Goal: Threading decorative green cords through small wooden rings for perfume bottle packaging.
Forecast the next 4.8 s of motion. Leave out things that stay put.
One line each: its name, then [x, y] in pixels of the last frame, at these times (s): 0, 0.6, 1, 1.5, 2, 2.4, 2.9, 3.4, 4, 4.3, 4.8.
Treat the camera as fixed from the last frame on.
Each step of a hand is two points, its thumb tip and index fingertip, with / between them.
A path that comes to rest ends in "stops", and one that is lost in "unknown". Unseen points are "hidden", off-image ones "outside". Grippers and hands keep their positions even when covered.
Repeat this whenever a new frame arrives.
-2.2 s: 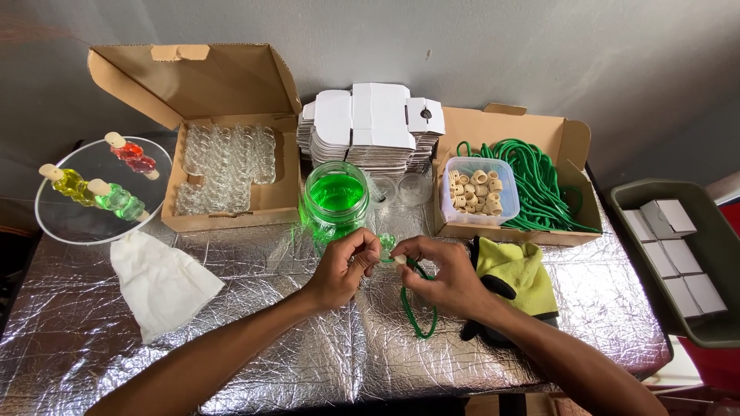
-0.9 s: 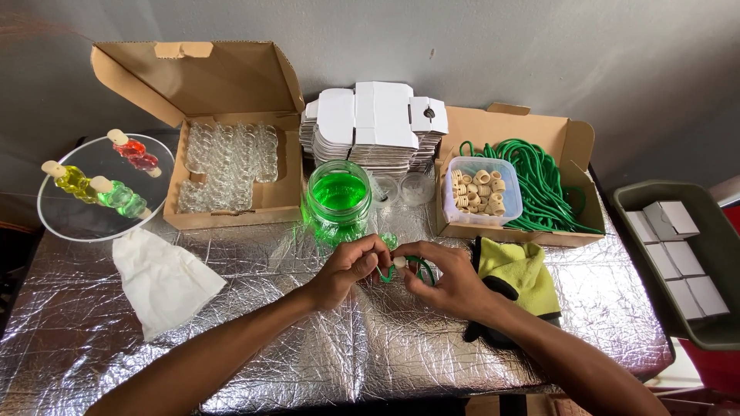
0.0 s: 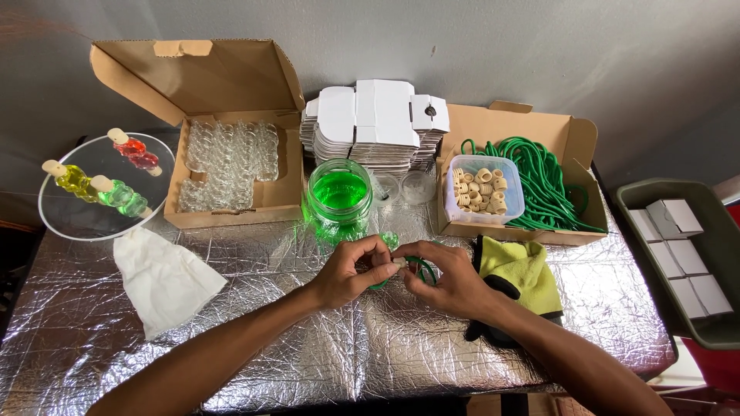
green cord: [421, 268] [421, 269] [420, 269] [421, 269] [424, 261] [418, 264] [417, 248] [364, 264] [371, 259] [369, 275] [375, 265]
wooden ring cap: [399, 262] [399, 263] [397, 264] [399, 263] [405, 257] [400, 259] [407, 247] [396, 259] [400, 253] [396, 260] [392, 260]
left hand: [396, 269]/[389, 272] [396, 270]/[388, 273] [396, 272]/[386, 274] [397, 271]/[391, 267] [392, 267]/[389, 265] [394, 266]/[391, 261] [395, 262]/[396, 246] [394, 261]/[392, 269] [390, 256]/[392, 259] [391, 259]/[394, 259] [397, 268]/[397, 270]
right hand: [403, 272]/[391, 255] [402, 272]/[390, 256] [400, 274]/[389, 257] [401, 275]/[392, 258] [408, 268]/[399, 250] [403, 268]/[395, 250] [411, 259]/[405, 240] [411, 265]/[402, 257] [410, 256]/[406, 250] [411, 266]/[406, 264] [402, 266]/[398, 258]

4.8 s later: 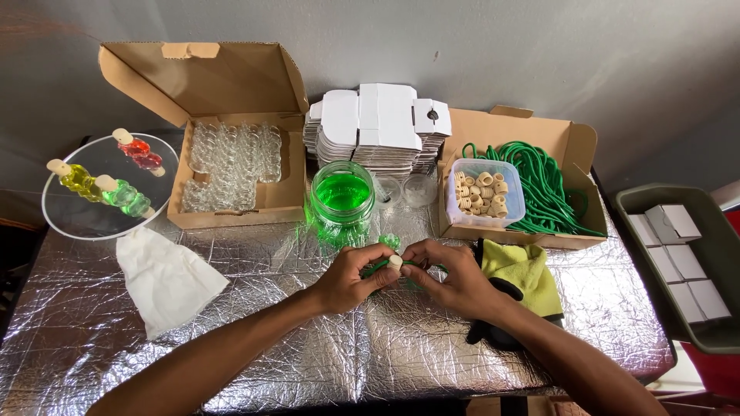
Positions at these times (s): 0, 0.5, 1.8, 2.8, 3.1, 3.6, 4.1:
green cord: [377, 267] [414, 295] [399, 289] [419, 270] [425, 271] [428, 276] [427, 283]
wooden ring cap: [394, 262] [398, 293] [394, 287] [393, 259] [398, 266] [400, 268] [399, 280]
left hand: [399, 270]/[399, 272] [399, 304]/[414, 298] [392, 295]/[390, 299] [395, 266]/[398, 262] [400, 272]/[402, 269] [402, 277]/[401, 273] [405, 285]/[396, 285]
right hand: [404, 268]/[400, 260] [398, 302]/[397, 257] [404, 265]/[415, 293] [398, 277]/[401, 266] [402, 276]/[408, 261] [404, 273]/[405, 270] [410, 278]/[395, 277]

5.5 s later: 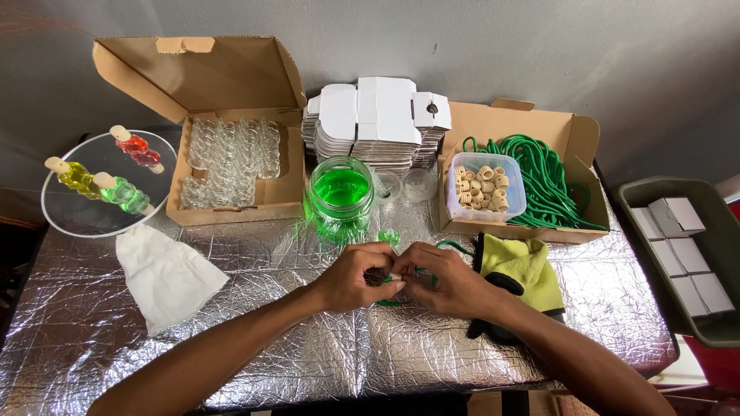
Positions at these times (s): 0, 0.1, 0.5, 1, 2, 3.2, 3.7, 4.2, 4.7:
green cord: [416, 275] [419, 278] [423, 282] [423, 279] [422, 271] [403, 254] [416, 261] [416, 256] [417, 254]
wooden ring cap: [395, 278] [395, 279] [394, 282] [394, 279] [396, 271] [381, 252] [392, 250] [408, 262] [439, 230]
left hand: [398, 287]/[386, 288] [400, 288]/[385, 288] [398, 292]/[384, 292] [402, 288]/[389, 289] [398, 281]/[410, 272] [394, 261]/[389, 250] [389, 253]/[392, 264] [396, 271]/[398, 284] [398, 270]/[404, 283]
right hand: [403, 282]/[396, 276] [406, 282]/[396, 277] [409, 286]/[395, 280] [411, 277]/[392, 275] [413, 283]/[383, 243] [415, 256]/[411, 265] [399, 279]/[397, 262] [401, 269]/[401, 268] [438, 231]/[427, 242]

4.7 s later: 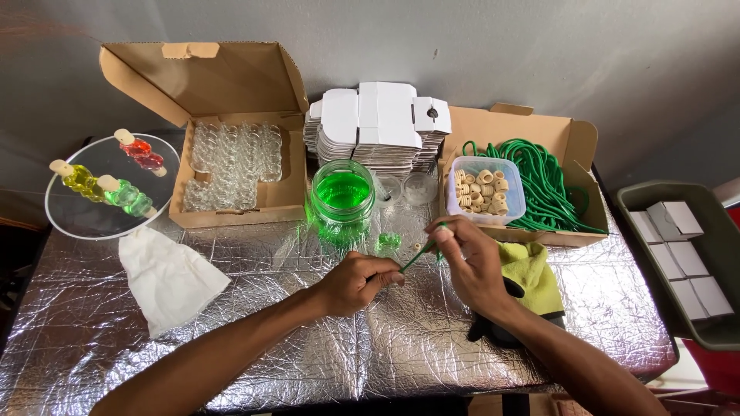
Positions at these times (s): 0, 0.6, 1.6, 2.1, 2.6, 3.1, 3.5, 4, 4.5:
green cord: [419, 255] [402, 265] [495, 203] [528, 199] [436, 255] [398, 269] [411, 285] [420, 279] [414, 278]
wooden ring cap: [441, 231] hidden [453, 226] [459, 229] hidden hidden hidden hidden hidden
left hand: [400, 271]/[405, 284] [382, 254]/[394, 245] [387, 272]/[415, 254] [397, 282]/[418, 254] [405, 278]/[419, 262] [393, 261]/[391, 279] [401, 278]/[396, 295] [400, 276]/[397, 293] [395, 279]/[382, 298]
right hand: [439, 233]/[429, 243] [418, 250]/[434, 260] [552, 183]/[528, 182] [646, 162]/[629, 163] [458, 251]/[449, 257] [414, 259]/[408, 259] [405, 274]/[397, 272] [408, 268]/[401, 264] [409, 268]/[404, 269]

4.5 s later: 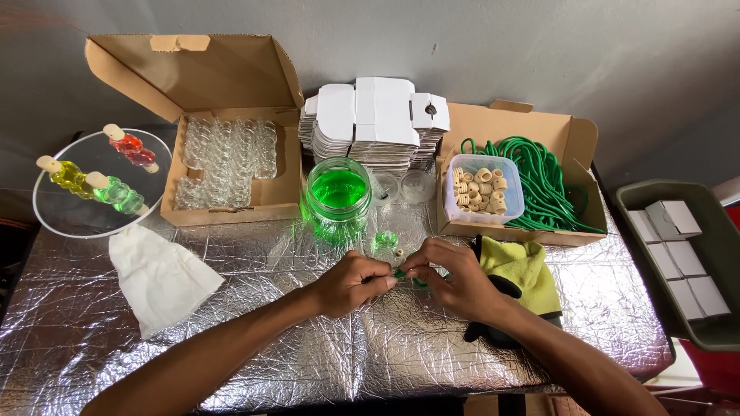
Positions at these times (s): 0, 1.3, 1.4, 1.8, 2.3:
green cord: [412, 280] [423, 277] [421, 279] [416, 279] [409, 295]
left hand: [392, 280]/[379, 299] [395, 269]/[399, 275] [394, 266]/[396, 274] [397, 264]/[401, 268] [398, 278]/[390, 287]
right hand: [406, 269]/[402, 270] [409, 257]/[409, 248] [407, 260]/[407, 251] [403, 262]/[397, 259] [400, 274]/[394, 264]

